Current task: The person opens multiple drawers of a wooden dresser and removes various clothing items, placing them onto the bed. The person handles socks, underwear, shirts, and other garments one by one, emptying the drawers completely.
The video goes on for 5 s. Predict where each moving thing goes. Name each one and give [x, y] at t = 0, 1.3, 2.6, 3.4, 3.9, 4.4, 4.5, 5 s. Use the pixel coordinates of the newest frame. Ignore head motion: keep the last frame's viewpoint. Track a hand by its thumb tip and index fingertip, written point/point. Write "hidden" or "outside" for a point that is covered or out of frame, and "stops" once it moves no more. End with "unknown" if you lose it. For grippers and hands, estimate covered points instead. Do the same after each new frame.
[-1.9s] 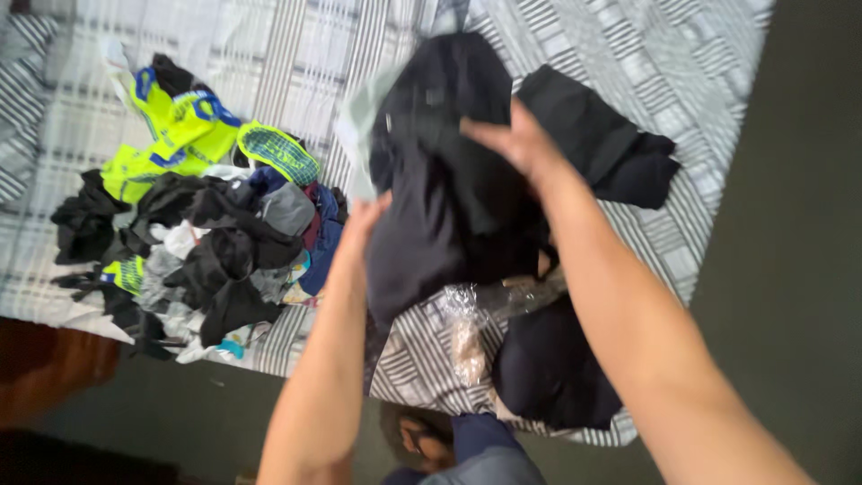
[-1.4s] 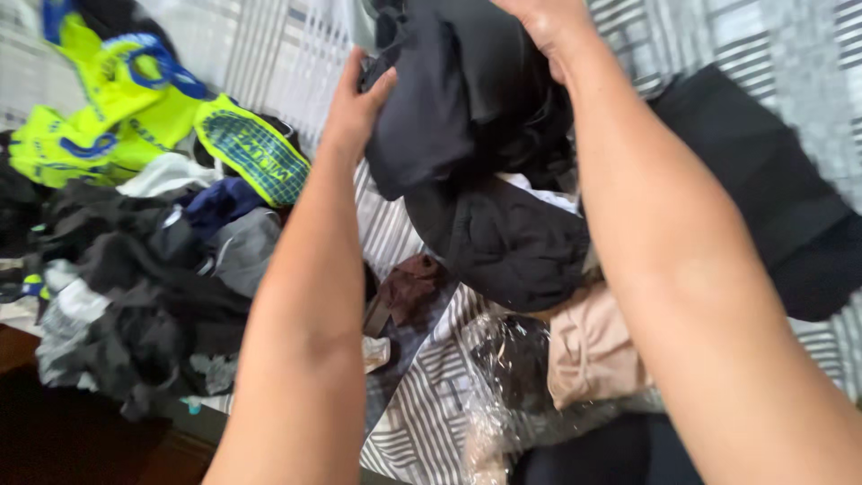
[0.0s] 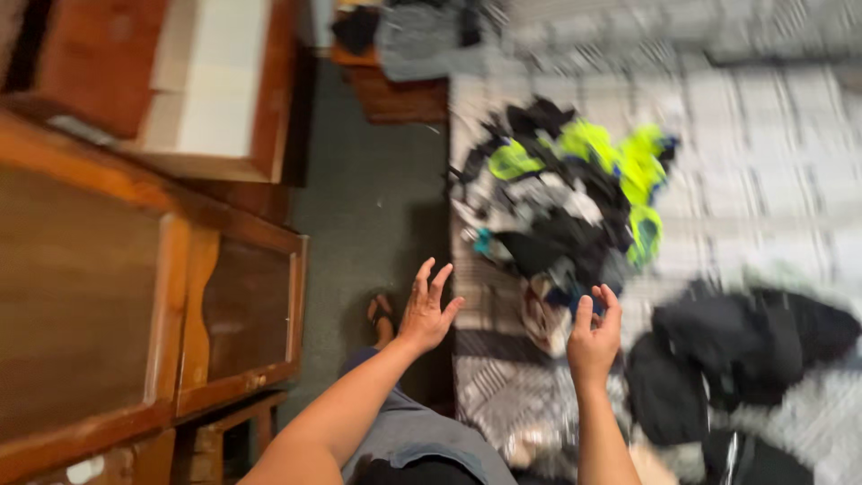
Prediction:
wide wooden drawer with white lining: [222, 81] outside [191, 10] [190, 22] [230, 49] [221, 54] stops
left hand: [461, 302]/[447, 266] [276, 128]/[272, 124] [222, 102]/[217, 101] [212, 100]/[201, 100] [223, 91]/[202, 82] [278, 152]/[276, 154] [273, 156]/[272, 157] [223, 153]/[219, 149]
right hand: [587, 301]/[603, 288] [283, 9]/[307, 12] [231, 7]/[246, 3] outside outside/[230, 1] [282, 18]/[282, 33] [281, 27]/[279, 41] [249, 9]/[237, 18]

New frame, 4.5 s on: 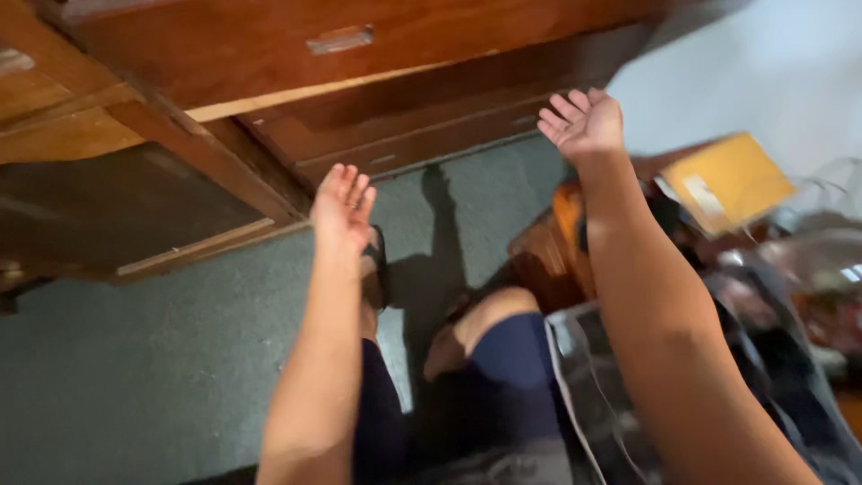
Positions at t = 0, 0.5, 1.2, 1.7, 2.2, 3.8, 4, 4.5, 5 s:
wide wooden drawer with paper lining: [418, 105] [420, 84] [424, 90] [422, 82] [430, 100] [455, 110] [461, 100] [477, 105] [479, 122]
left hand: [336, 172]/[342, 166] [303, 84]/[314, 72] [322, 86]/[332, 78] [332, 125]/[349, 112] [338, 170]/[371, 161] [253, 68]/[135, 51] [309, 125]/[227, 98] [350, 188]/[334, 179] [355, 175]/[335, 165]
right hand: [595, 97]/[571, 98] [610, 26]/[586, 11] [656, 21]/[629, 27] [684, 24]/[652, 44] [713, 58]/[681, 67] outside [639, 9]/outside [596, 125]/[603, 118] [569, 145]/[586, 127]

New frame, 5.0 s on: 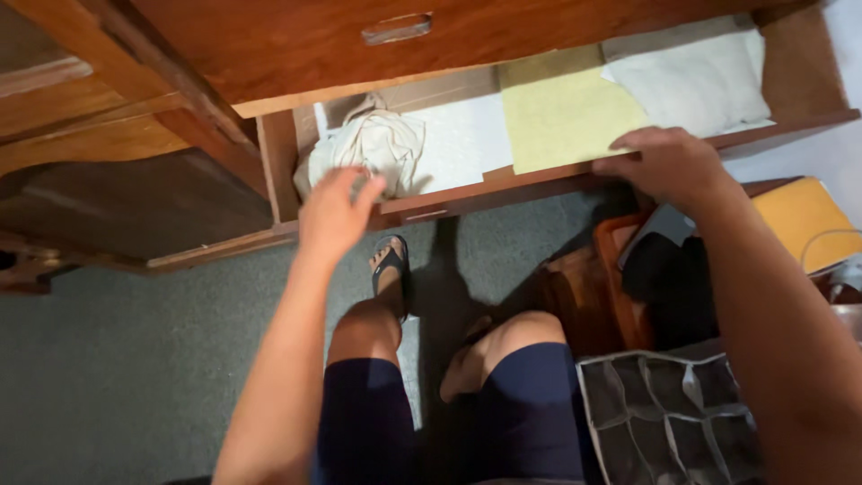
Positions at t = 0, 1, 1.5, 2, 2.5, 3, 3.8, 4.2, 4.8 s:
wide wooden drawer with paper lining: [512, 141] [502, 179] stops
bunch of white and yellow towels: [552, 110] [620, 146] [658, 121] [734, 142] outside hidden hidden hidden hidden
left hand: [381, 186]/[363, 174] [546, 139]/[537, 145] [583, 101]/[578, 114] [648, 137]/[651, 170] [558, 385]/[583, 459] unknown
right hand: [601, 169]/[620, 150] [682, 129]/[661, 143] [710, 113]/[717, 127] [773, 164]/[791, 171] outside unknown

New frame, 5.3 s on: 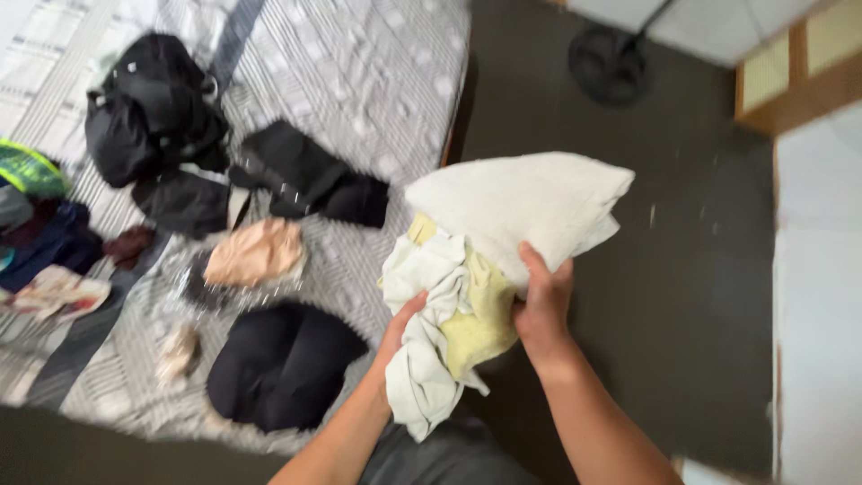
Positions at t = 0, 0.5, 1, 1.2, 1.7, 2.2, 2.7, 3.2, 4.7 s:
bunch of white and yellow towels: [485, 263] [434, 63] [390, 107] [392, 108] [367, 94] [367, 94] [367, 94] hidden hidden
left hand: [426, 297]/[463, 302] [407, 68]/[419, 71] [393, 128]/[377, 141] [389, 134]/[377, 145] [466, 225]/[440, 242] [515, 420]/[502, 459] outside outside outside
right hand: [524, 245]/[538, 222] outside [439, 64]/[441, 66] [453, 76]/[455, 82] [447, 128]/[447, 132] [420, 278]/[417, 281] [355, 401]/[354, 401] outside outside

